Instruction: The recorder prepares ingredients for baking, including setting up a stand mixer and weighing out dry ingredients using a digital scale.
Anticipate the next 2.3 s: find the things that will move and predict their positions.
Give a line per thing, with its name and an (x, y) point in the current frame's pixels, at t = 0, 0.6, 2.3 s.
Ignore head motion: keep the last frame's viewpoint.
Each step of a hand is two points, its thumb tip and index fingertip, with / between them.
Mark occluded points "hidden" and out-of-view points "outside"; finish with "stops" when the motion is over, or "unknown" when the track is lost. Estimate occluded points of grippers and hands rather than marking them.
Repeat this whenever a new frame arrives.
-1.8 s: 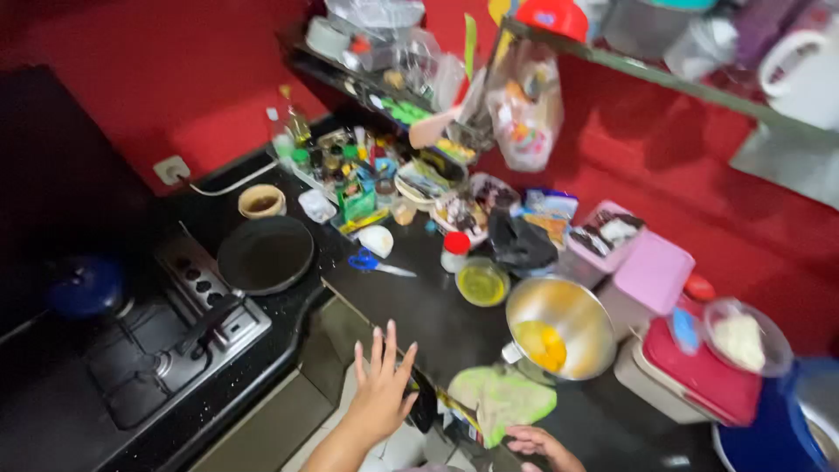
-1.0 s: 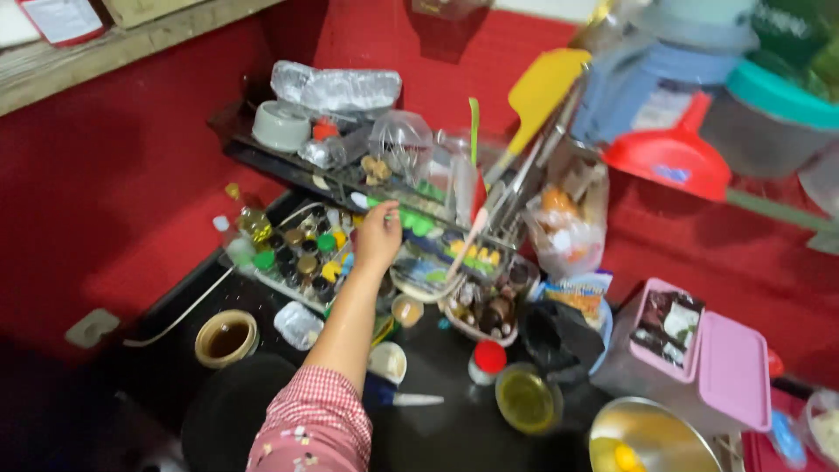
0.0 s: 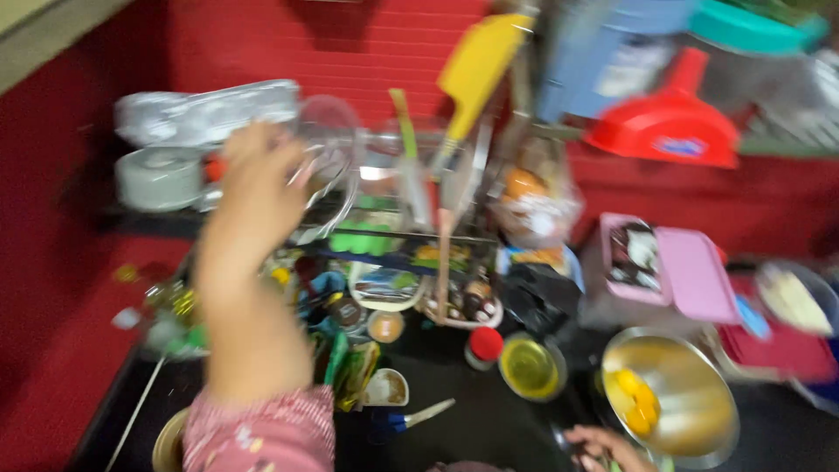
wire whisk attachment: (309, 194) outside hidden
steel mixing bowl with eggs: (669, 397) (669, 397) outside
left hand: (306, 171)/(304, 161) outside outside
right hand: outside/(584, 464) outside unknown

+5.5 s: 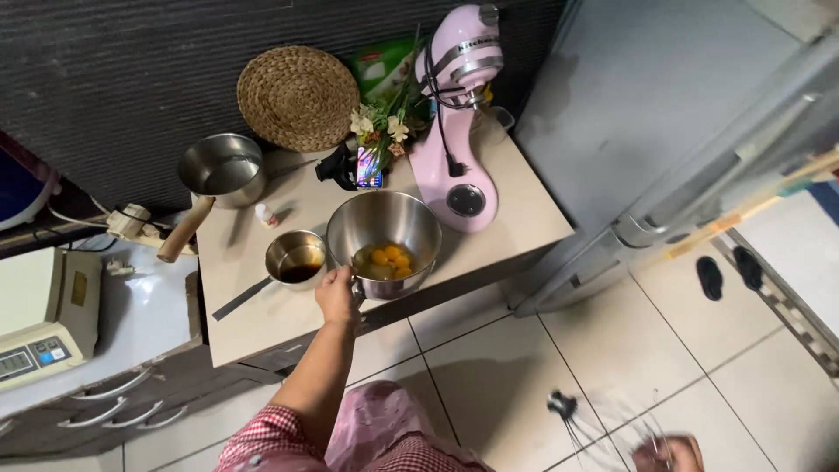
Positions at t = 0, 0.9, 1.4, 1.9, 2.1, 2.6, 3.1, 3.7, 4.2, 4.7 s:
wire whisk attachment: (616, 435) (546, 176) (530, 156) (533, 154) (527, 157) (531, 156) (542, 161) (535, 172) (531, 164) (518, 175)
steel mixing bowl with eggs: (383, 243) (413, 140) (429, 150) stops
left hand: (349, 266)/(353, 269) (371, 226)/(350, 223) (551, 167)/(497, 135) (546, 178)/(508, 130) (534, 184)/(504, 137) (543, 176)/(500, 143) (553, 165)/(514, 148) (596, 26)/outside (592, 15)/outside (446, 150)/(433, 142)
right hand: (643, 450)/(653, 449) (594, 183)/(567, 191) (567, 184)/(546, 182) (524, 197)/(561, 136) (513, 194)/(555, 142) (553, 177)/(539, 139) (516, 203)/(584, 150) (576, 170)/(518, 161) (555, 149)/(505, 153) (541, 183)/(515, 190)

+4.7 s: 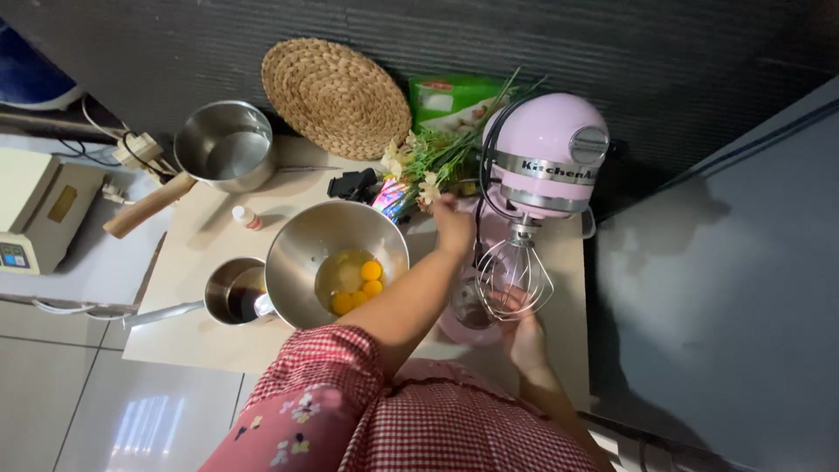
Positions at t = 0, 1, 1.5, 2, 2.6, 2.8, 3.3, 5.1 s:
wire whisk attachment: (514, 273) (502, 266) (506, 249) (511, 253) (501, 242) (502, 243) stops
black mixer power cord with plug: (485, 168) (479, 147) (459, 237) (459, 237) (459, 237) (459, 237) (474, 154) (452, 160)
left hand: (458, 210)/(450, 197) (492, 158)/(483, 140) (509, 263)/(488, 230) (575, 132)/(562, 78) (550, 115)/(550, 86) (549, 118)/(551, 84) (478, 176)/(474, 186) (448, 173)/(436, 163)
right hand: (530, 295)/(505, 286) (510, 279)/(530, 263) (557, 261)/(538, 239) (488, 278)/(554, 263) (512, 262)/(505, 265) (504, 261)/(504, 263) (540, 289)/(550, 271) (731, 225)/(695, 233)

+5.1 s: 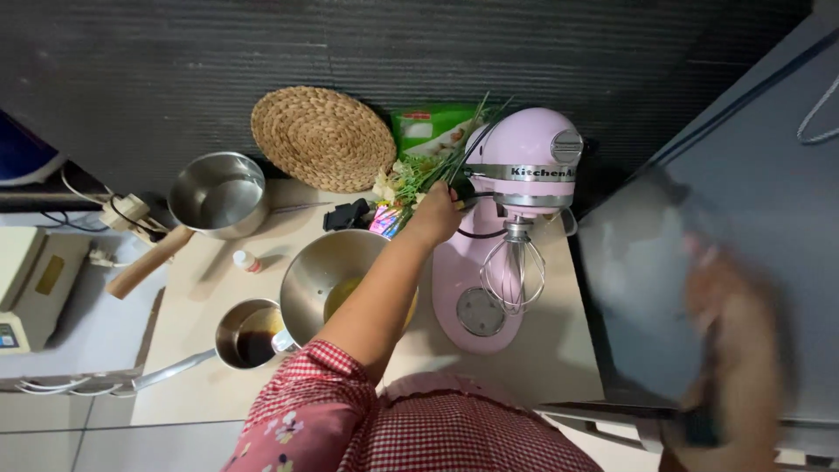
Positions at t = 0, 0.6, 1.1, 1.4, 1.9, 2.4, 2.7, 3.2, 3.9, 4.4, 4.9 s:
black mixer power cord with plug: (469, 194) (533, 71) (624, 273) (553, 372) (353, 364) (138, 245) (202, 232) (154, 72) (192, 1) (264, 26) (286, 29)
left hand: (462, 205)/(448, 196) (464, 117)/(455, 64) (669, 322)/(700, 274) (516, 403)/(534, 386) (264, 436)/(273, 455) (24, 284)/(64, 319) (124, 283)/(132, 296) (134, 79)/(149, 87) (219, 19)/(207, 27) (273, 38)/(265, 48) (282, 34)/(278, 40)
right hand: (754, 242)/(720, 251) (617, 372)/(598, 349) unknown

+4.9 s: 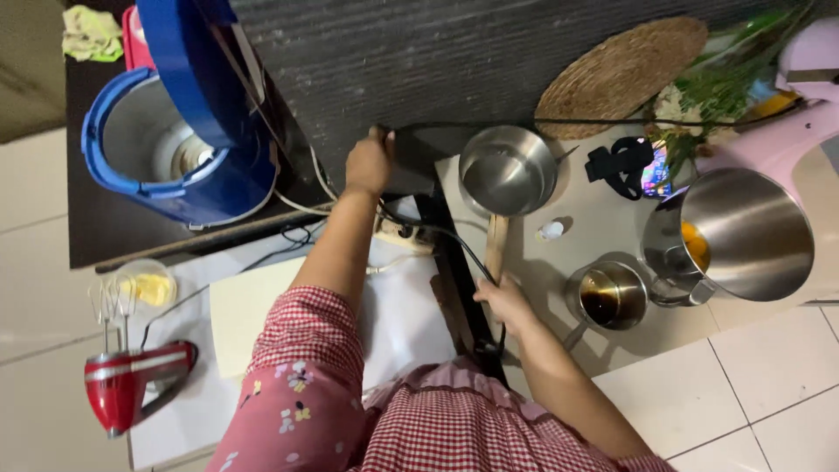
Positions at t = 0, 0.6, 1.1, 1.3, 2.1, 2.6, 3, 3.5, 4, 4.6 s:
black mixer power cord with plug: (406, 127) (464, 231) (472, 207) (529, 178) (499, 176) (502, 235) (505, 234) (536, 218) (543, 223) (548, 216)
cream power strip: (404, 236) (404, 236) (404, 236) (404, 236) (404, 236) (404, 236) (404, 236) (455, 216) (452, 215) (451, 208)
left hand: (393, 133)/(381, 139) (425, 177)/(421, 179) (449, 195)/(447, 192) (470, 294)/(478, 271) (381, 341)/(379, 325) (403, 356)/(408, 327) (422, 316)/(437, 290) (431, 216)/(428, 201) (420, 202)/(416, 198) (420, 205)/(416, 199)
right hand: (480, 279)/(482, 282) (534, 314)/(539, 305) (486, 304)/(475, 286) (497, 239)/(499, 233) (402, 318)/(387, 278) (384, 296)/(373, 305) (444, 230)/(434, 242) (471, 181)/(489, 181) (461, 175)/(467, 179) (443, 187)/(445, 178)

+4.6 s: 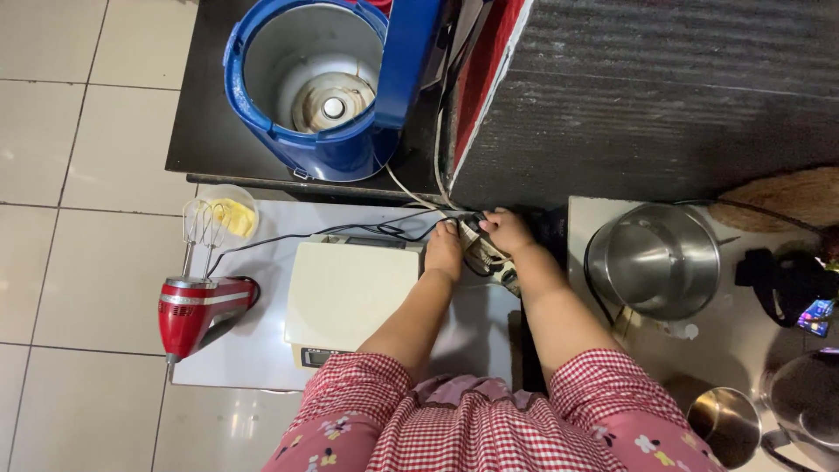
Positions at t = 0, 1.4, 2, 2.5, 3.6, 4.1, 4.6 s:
black mixer power cord with plug: (590, 282) (634, 181) (634, 181) (634, 181) hidden hidden hidden
steel saucepan with wooden handle: (655, 261) (655, 261) (571, 263) (593, 416) outside outside outside
cream power strip: (486, 254) (467, 382) (467, 382) (467, 382) (467, 382) (467, 382) hidden
left hand: (453, 237)/(449, 229) (443, 269)/(437, 260) (554, 312)/(539, 304) (505, 352)/(495, 338) outside outside outside
right hand: (480, 220)/(483, 210) (452, 235)/(487, 203) (563, 460)/(557, 447) outside unknown

